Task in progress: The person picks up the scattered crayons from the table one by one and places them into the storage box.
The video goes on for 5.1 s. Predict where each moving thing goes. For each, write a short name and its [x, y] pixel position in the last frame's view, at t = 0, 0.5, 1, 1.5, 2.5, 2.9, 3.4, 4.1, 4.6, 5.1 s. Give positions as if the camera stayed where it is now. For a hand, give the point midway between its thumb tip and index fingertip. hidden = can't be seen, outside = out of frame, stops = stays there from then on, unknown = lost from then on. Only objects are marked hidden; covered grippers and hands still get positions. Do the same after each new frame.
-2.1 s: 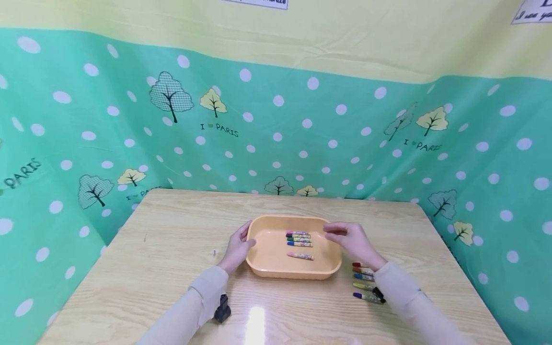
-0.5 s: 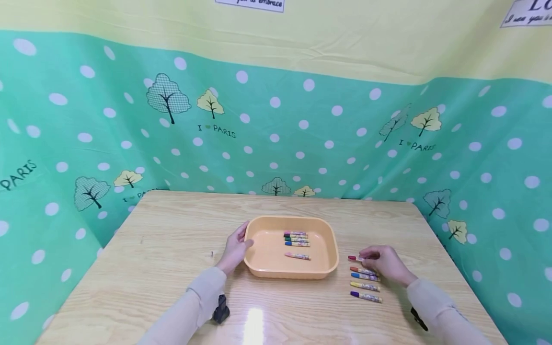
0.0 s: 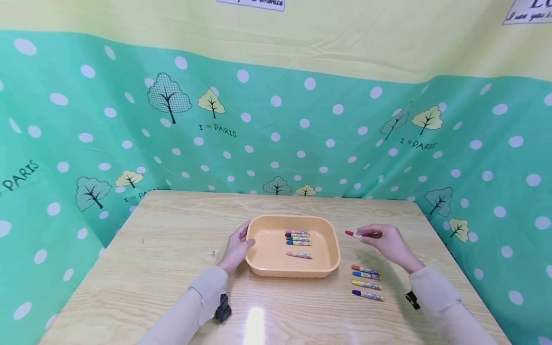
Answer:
red crayon: [359, 235] [328, 233] [313, 235] [303, 239] [298, 250] stops
right hand: [357, 237] [327, 235] [310, 240] [297, 241] [295, 243] [296, 237] [318, 233] [354, 259] [363, 270] [361, 268]

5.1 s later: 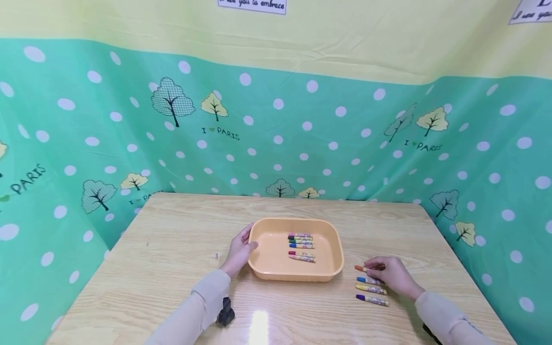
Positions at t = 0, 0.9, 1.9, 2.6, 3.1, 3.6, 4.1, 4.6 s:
orange crayon: [368, 270] [343, 232] [301, 241] [301, 247] stops
right hand: [365, 272] [338, 233] [296, 245] [295, 248] [295, 244] [311, 237] [353, 260] [369, 280]

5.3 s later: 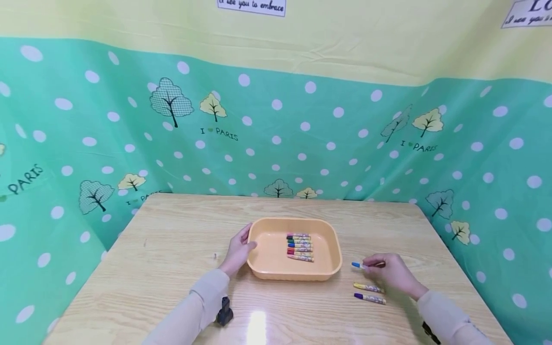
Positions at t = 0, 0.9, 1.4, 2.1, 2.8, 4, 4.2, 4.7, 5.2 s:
light blue crayon: [365, 266] [323, 242] [302, 248] [298, 270] hidden hidden hidden hidden hidden
yellow crayon: [368, 287] [368, 287] [368, 287] [368, 287] [368, 287] [368, 288] [368, 287] [371, 272] [352, 240]
right hand: [362, 269] [320, 244] [299, 251] [297, 254] [313, 248] [365, 288] [364, 288] [367, 273] [349, 241]

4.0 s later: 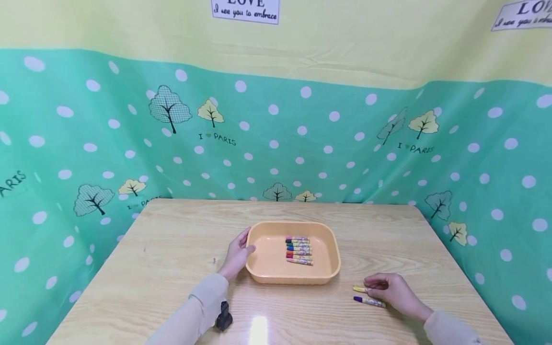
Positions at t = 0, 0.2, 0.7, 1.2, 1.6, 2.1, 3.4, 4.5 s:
yellow crayon: [367, 290] [366, 289] [369, 274] [349, 241] [320, 243] [302, 250] [300, 274] [300, 274]
right hand: [364, 290] [363, 291] [366, 275] [347, 243] [318, 246] [299, 253] [332, 253] [362, 305]

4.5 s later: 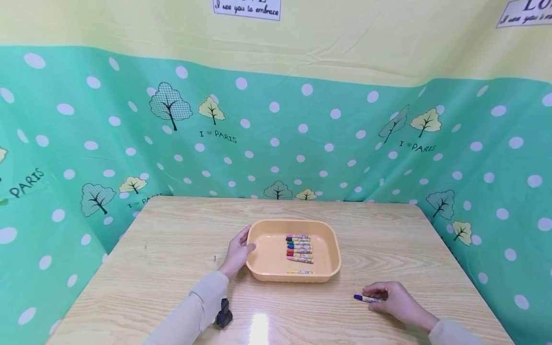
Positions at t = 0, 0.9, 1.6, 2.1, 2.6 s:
purple crayon: [368, 299] [367, 278] [332, 249] [313, 249] [306, 253]
right hand: [363, 303] [362, 280] [329, 251] [308, 251] [301, 254]

